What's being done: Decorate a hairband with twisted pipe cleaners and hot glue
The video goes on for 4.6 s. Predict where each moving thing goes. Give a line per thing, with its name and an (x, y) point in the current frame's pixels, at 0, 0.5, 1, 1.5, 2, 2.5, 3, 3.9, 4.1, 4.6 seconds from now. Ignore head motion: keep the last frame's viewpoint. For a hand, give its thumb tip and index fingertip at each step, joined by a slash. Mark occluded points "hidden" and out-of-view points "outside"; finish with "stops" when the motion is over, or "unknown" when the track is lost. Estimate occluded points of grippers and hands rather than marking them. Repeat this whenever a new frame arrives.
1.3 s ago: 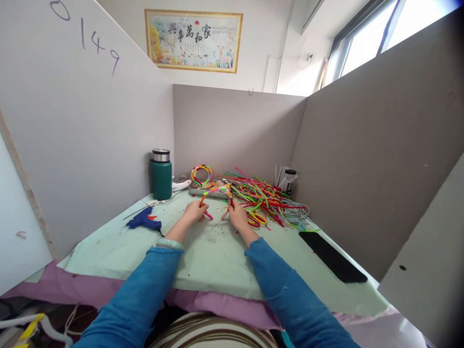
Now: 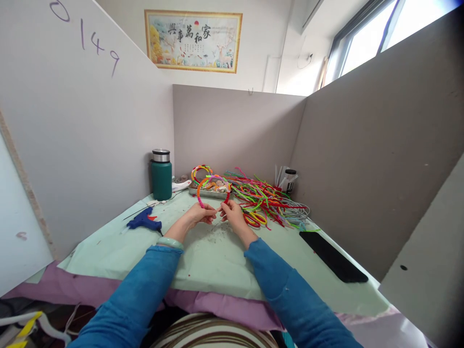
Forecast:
multicolored pipe-cleaner-wrapped hairband: (214, 177) (216, 181) (218, 182) (208, 185) (202, 169) stops
left hand: (220, 212)/(216, 213) (214, 204)/(210, 205) (197, 190)/(199, 198) (182, 193)/(186, 194) (191, 195)/(194, 195) (205, 199)/(205, 207) (212, 202)/(207, 213) stops
right hand: (222, 203)/(223, 206) (228, 204)/(228, 208) (233, 203)/(230, 207) (222, 204)/(221, 208) (217, 207)/(218, 212) (227, 211)/(227, 216) (286, 197)/(283, 198) (303, 210)/(300, 208) (304, 210)/(306, 207) (301, 211)/(302, 210)

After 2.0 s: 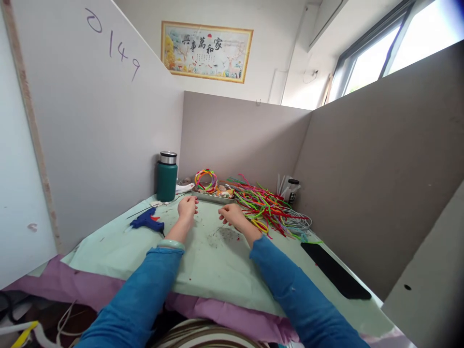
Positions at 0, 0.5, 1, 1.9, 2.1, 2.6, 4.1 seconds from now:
thin gray hairband: hidden hidden hidden hidden hidden (295, 218) (261, 176)
left hand: (195, 198)/(197, 199) (209, 203)/(207, 211) (215, 207)/(210, 217) (216, 208)/(210, 218) (216, 209)/(210, 218) (216, 209)/(211, 218) (220, 204)/(218, 211)
right hand: (220, 212)/(220, 217) (230, 217)/(229, 222) (289, 207)/(285, 208) (305, 221)/(302, 219) (305, 221)/(308, 218) (303, 222)/(304, 220) (261, 205)/(253, 197)

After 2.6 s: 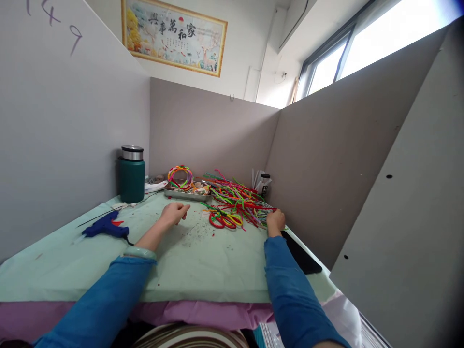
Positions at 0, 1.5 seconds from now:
thin gray hairband: (267, 210) (234, 171)
left hand: (190, 207)/(185, 217) (194, 201)/(192, 209)
right hand: (273, 212)/(274, 211) (235, 199)/(227, 192)

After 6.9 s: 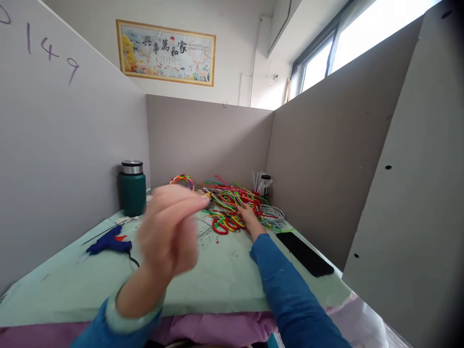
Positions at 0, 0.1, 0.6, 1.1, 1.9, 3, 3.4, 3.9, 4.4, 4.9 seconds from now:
thin gray hairband: (204, 222) (201, 222) (186, 221) (183, 221) (179, 224) stops
green pipe cleaner: hidden hidden hidden (240, 189) (196, 212) (210, 211) (213, 208) (215, 210) (223, 211) (222, 208)
right hand: (240, 207)/(241, 203) (240, 206)/(241, 203) (254, 193)/(251, 194) (256, 189)/(252, 186) (195, 230)/(195, 234) (232, 225)/(232, 222) (223, 213)/(222, 212) (221, 210)/(223, 213) (237, 205)/(241, 208) (243, 202)/(246, 208)

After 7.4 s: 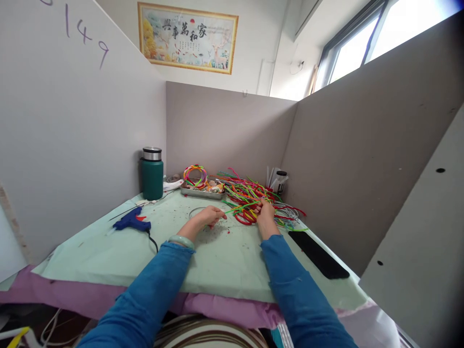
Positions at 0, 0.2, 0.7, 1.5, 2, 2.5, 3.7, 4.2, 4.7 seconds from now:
thin gray hairband: (194, 209) (194, 209) (194, 209) (194, 209) (194, 209) (194, 209) (194, 209) (194, 209) (216, 208)
green pipe cleaner: (241, 207) (233, 204) (237, 204) (227, 210) (226, 209) (227, 210) (227, 204) stops
left hand: (229, 213)/(226, 219) (224, 209)/(223, 214) (228, 211)/(227, 217) (222, 215)/(222, 219) (221, 218)/(223, 221) (219, 212)/(217, 214) (207, 215)/(205, 214) (214, 222)/(216, 219) (217, 208)/(218, 212)
right hand: (260, 195)/(261, 201) (246, 196)/(248, 202) (237, 198)/(238, 208) (226, 211)/(221, 209) (225, 214)/(224, 217) (229, 215)/(228, 218) (233, 210)/(230, 210) (235, 209)/(231, 209) (227, 207)/(225, 210)

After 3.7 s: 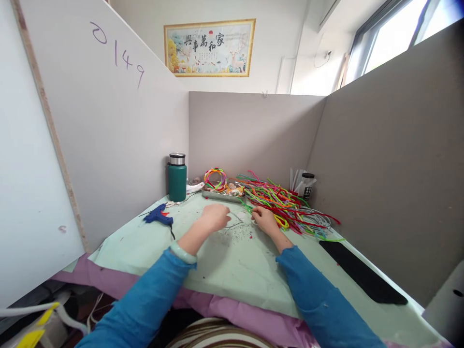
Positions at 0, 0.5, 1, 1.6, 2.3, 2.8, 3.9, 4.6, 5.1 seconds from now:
thin gray hairband: (233, 215) (215, 212) (236, 211) stops
left hand: (227, 218)/(226, 216) (234, 225)/(236, 222) (238, 211)/(238, 215) (240, 210)/(239, 208) (240, 209)/(240, 207) (237, 211)/(239, 208) (242, 208)/(239, 213) (240, 209)/(239, 215) (238, 212)/(239, 211)
right hand: (254, 214)/(250, 214) (256, 213)/(252, 212) (248, 211)/(245, 213) (242, 211)/(242, 215) (241, 211)/(242, 215) (240, 213)/(240, 219) stops

